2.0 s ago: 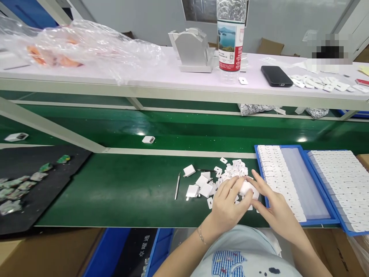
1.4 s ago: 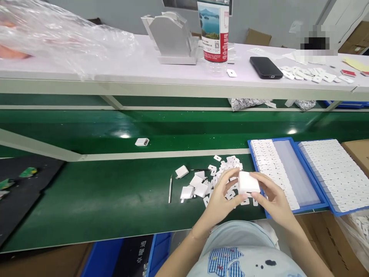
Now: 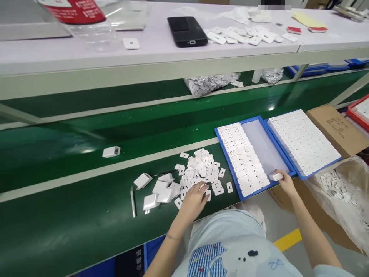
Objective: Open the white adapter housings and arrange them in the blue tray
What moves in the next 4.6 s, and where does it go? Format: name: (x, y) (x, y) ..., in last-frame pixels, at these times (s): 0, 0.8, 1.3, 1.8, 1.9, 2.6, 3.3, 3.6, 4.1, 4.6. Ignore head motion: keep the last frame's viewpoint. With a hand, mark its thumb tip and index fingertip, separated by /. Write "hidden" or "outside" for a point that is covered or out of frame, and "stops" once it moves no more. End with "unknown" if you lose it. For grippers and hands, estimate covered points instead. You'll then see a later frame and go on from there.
white adapter housing: (165, 195) (165, 194) (171, 193) (186, 198) (182, 203) (188, 205) (183, 202) (180, 208) (217, 195) (234, 175)
small white end cap: hidden hidden (215, 188) (177, 204) (174, 207) (186, 210) hidden hidden hidden hidden
left hand: (207, 193)/(210, 187) (171, 195)/(163, 191) (158, 184)/(170, 186) (176, 183)/(188, 189) (177, 185)/(187, 197) (180, 188)/(195, 206) (173, 224)/(179, 192) (169, 234)/(174, 194) (210, 211)/(214, 183) (234, 182)/(231, 167)
right hand: (274, 172)/(274, 172) (231, 188)/(223, 184) (217, 191)/(213, 181) (187, 209)/(165, 198) (184, 211)/(160, 204) (187, 220)/(167, 205) (185, 218)/(180, 194) (183, 225)/(164, 215) (223, 209)/(206, 209) (240, 178)/(233, 175)

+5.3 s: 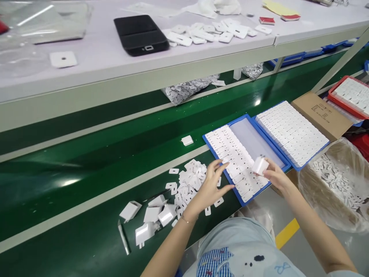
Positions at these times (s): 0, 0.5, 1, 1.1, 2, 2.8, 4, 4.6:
white adapter housing: (260, 165) (264, 169) (267, 172) (267, 172) (267, 172) (267, 172) (267, 172) hidden
white adapter housing: (187, 141) (187, 141) (193, 142) (189, 152) (169, 230) (144, 255) outside (267, 170)
small white end cap: hidden hidden hidden hidden (204, 184) (140, 261) hidden hidden
left hand: (232, 184)/(230, 164) (192, 143)/(187, 136) (200, 139)/(194, 138) (195, 148)/(190, 147) (163, 253)/(148, 231) (143, 271)/(146, 276) outside/(146, 239) (208, 227)/(210, 212)
right hand: (260, 171)/(256, 161) (262, 171)/(260, 170) (264, 170)/(257, 162) (247, 176)/(239, 173) (202, 187)/(202, 181) (151, 272)/(119, 267) (164, 274)/(149, 276) (262, 170)/(265, 161)

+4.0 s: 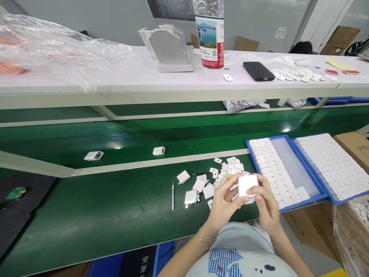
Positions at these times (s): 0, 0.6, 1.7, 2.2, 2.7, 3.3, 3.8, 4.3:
white adapter housing: (248, 185) (311, 178) (295, 183) stops
white adapter housing: hidden hidden hidden (234, 194) (233, 187) (237, 185) (242, 186) (247, 182)
small white end cap: hidden hidden (247, 197) (250, 193) (257, 181) (240, 185) (243, 187) (249, 193)
left hand: (247, 197)/(245, 175) (244, 212)/(248, 200) (207, 194)/(217, 189) (239, 201)/(236, 184) (240, 191)/(233, 175) (240, 190)/(242, 187) (245, 196)/(239, 182) (243, 194)/(240, 171)
right hand: (257, 196)/(245, 196) (302, 181)/(303, 176) (248, 203)/(248, 197) (248, 195)/(248, 192) (254, 185)/(252, 176) (239, 191)/(235, 175) (246, 187)/(240, 179) (254, 193)/(246, 181)

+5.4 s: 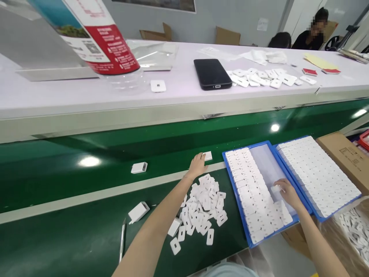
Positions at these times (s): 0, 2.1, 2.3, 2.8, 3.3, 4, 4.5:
white adapter housing: (208, 156) (103, 257) (107, 255) (115, 261) outside outside outside
white adapter housing: (139, 168) (139, 168) (139, 168) (139, 168) (206, 152) (215, 194) hidden
left hand: (210, 163)/(209, 156) (111, 261)/(99, 251) (113, 259)/(104, 248) (126, 265)/(121, 244) outside outside/(127, 259) outside/(137, 262)

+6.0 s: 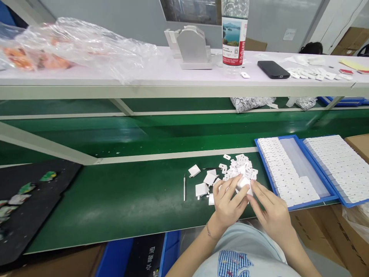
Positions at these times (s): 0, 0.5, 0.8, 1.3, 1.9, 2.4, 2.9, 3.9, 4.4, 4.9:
white adapter housing: (244, 186) (296, 192) (330, 189) outside (317, 177) (303, 169) stops
white adapter housing: hidden (215, 196) (215, 196) (215, 196) (215, 196) (215, 196) (222, 196) (266, 163) (264, 161) (286, 162)
small white end cap: (247, 189) (283, 195) (304, 196) hidden hidden hidden hidden hidden hidden hidden
small white end cap: hidden hidden hidden hidden hidden hidden (253, 186) (270, 170) (262, 168) hidden
left hand: (243, 191)/(248, 186) (276, 191)/(286, 192) (304, 198)/(296, 172) (337, 198)/(321, 175) (301, 197)/(292, 175) (226, 212)/(223, 200) (226, 197)/(221, 191) (264, 173)/(261, 159) (262, 173)/(264, 169) (272, 179)/(270, 161)
right hand: (250, 197)/(253, 181) (287, 193)/(275, 178) (303, 196)/(298, 175) (339, 198)/(328, 188) (312, 178)/(299, 169) (300, 168)/(295, 163) (251, 190)/(250, 185) (269, 175)/(271, 156) (262, 174)/(262, 157) (274, 184)/(272, 165)

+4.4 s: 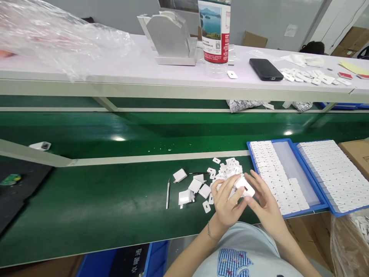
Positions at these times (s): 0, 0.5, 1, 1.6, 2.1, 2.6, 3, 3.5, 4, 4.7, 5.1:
white adapter housing: (244, 187) (259, 196) (270, 198) (289, 179) (291, 174) (291, 176) stops
white adapter housing: (205, 191) (205, 191) (205, 191) (205, 191) (205, 191) (205, 191) (205, 188) (227, 202) (239, 210) (254, 194) (263, 200)
small white end cap: hidden hidden hidden hidden (235, 205) (235, 205) (234, 207) (236, 206) (244, 206) (257, 207) (266, 215)
left hand: (246, 193)/(247, 190) (254, 205)/(255, 180) (265, 207)/(262, 183) (256, 208)/(253, 188) (214, 222)/(211, 217) (196, 206)/(204, 194) (216, 195)/(217, 187) (229, 215)/(228, 188) (244, 224)/(244, 207) (253, 213)/(233, 180) (263, 216)/(244, 188)
right hand: (245, 195)/(248, 172) (258, 208)/(257, 185) (270, 208)/(260, 199) (287, 180)/(282, 173) (290, 171)/(288, 170) unknown

